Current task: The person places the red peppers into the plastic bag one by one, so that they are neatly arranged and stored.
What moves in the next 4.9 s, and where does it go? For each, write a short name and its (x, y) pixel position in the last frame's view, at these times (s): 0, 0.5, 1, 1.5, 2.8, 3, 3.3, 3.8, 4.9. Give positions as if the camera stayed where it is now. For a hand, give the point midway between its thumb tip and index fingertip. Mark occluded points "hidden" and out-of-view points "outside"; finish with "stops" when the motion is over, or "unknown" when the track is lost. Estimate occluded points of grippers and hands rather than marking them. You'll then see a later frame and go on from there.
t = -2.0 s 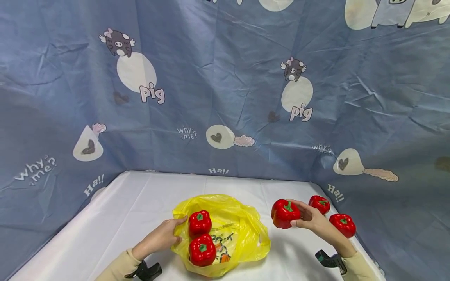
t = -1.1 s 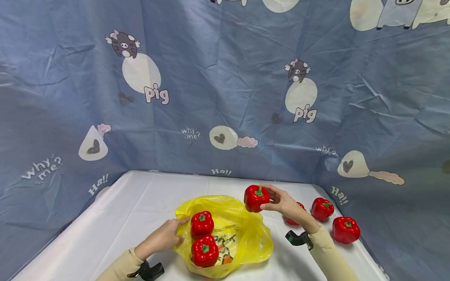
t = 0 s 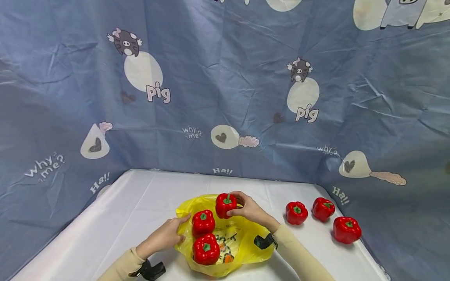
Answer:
red bell pepper: (226, 205) (219, 209) stops
right hand: (223, 204) (215, 208) (213, 206) (213, 208) (225, 205) (229, 204) (234, 204) (245, 206) (291, 202)

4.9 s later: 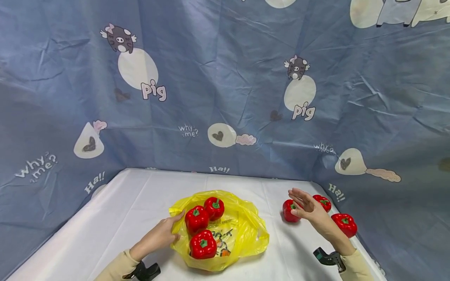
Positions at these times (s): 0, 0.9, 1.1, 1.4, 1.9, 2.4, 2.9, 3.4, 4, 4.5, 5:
red bell pepper: (292, 211) (292, 211) (292, 211) (292, 211) (292, 211) (294, 211) (294, 210) (292, 209) (285, 205) (280, 205) (266, 207)
right hand: (288, 200) (304, 201) (302, 202) (300, 205) (294, 208) (291, 209) (292, 209) (291, 207) (283, 203) (277, 202) (263, 204)

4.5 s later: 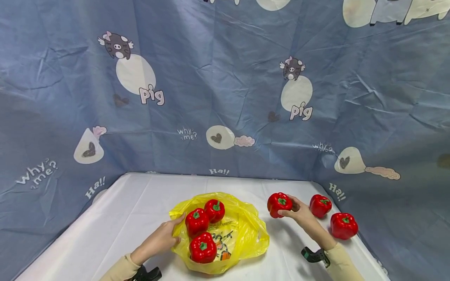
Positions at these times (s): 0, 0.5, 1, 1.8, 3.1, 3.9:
red bell pepper: (279, 205) (265, 208) (249, 212) (229, 226) (218, 230) (218, 231)
right hand: (277, 202) (262, 205) (245, 210) (225, 222) (215, 228) (213, 231)

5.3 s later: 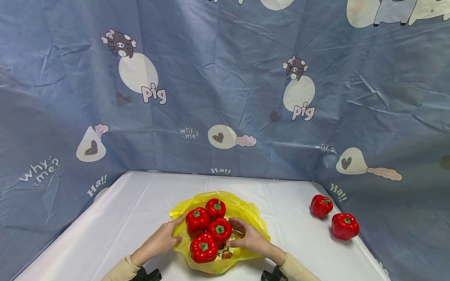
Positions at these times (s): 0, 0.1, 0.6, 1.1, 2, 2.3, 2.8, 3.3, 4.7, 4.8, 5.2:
right hand: (223, 229) (224, 229) (230, 225) (239, 222) (264, 212) (271, 209) (284, 206) (301, 206) (347, 209) (348, 210) (351, 214)

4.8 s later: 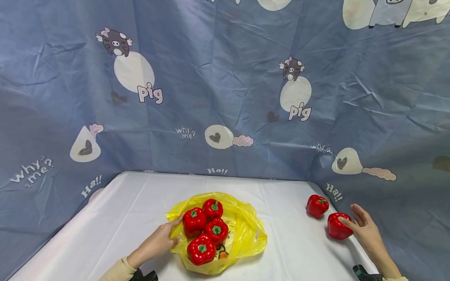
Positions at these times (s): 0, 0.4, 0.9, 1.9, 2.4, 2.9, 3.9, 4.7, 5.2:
red bell pepper: (340, 226) (340, 226) (341, 226) (341, 226) (340, 226) (337, 226) (332, 225) (323, 224) (314, 221)
right hand: (344, 209) (347, 213) (344, 220) (339, 225) (337, 226) (335, 225) (329, 225) (318, 223) (309, 219)

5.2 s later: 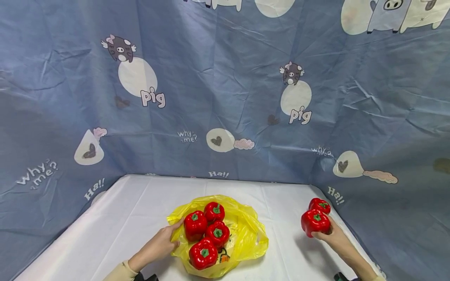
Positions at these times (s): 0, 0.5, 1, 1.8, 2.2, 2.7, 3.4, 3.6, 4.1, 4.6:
red bell pepper: (316, 223) (305, 217) (287, 213) (266, 218) (258, 224) (248, 235) (237, 248) stops
left hand: (177, 231) (177, 231) (177, 231) (177, 231) (177, 231) (177, 230) (176, 228) (177, 227) (180, 223) (180, 222)
right hand: (311, 222) (300, 217) (283, 213) (260, 217) (252, 222) (242, 233) (232, 246) stops

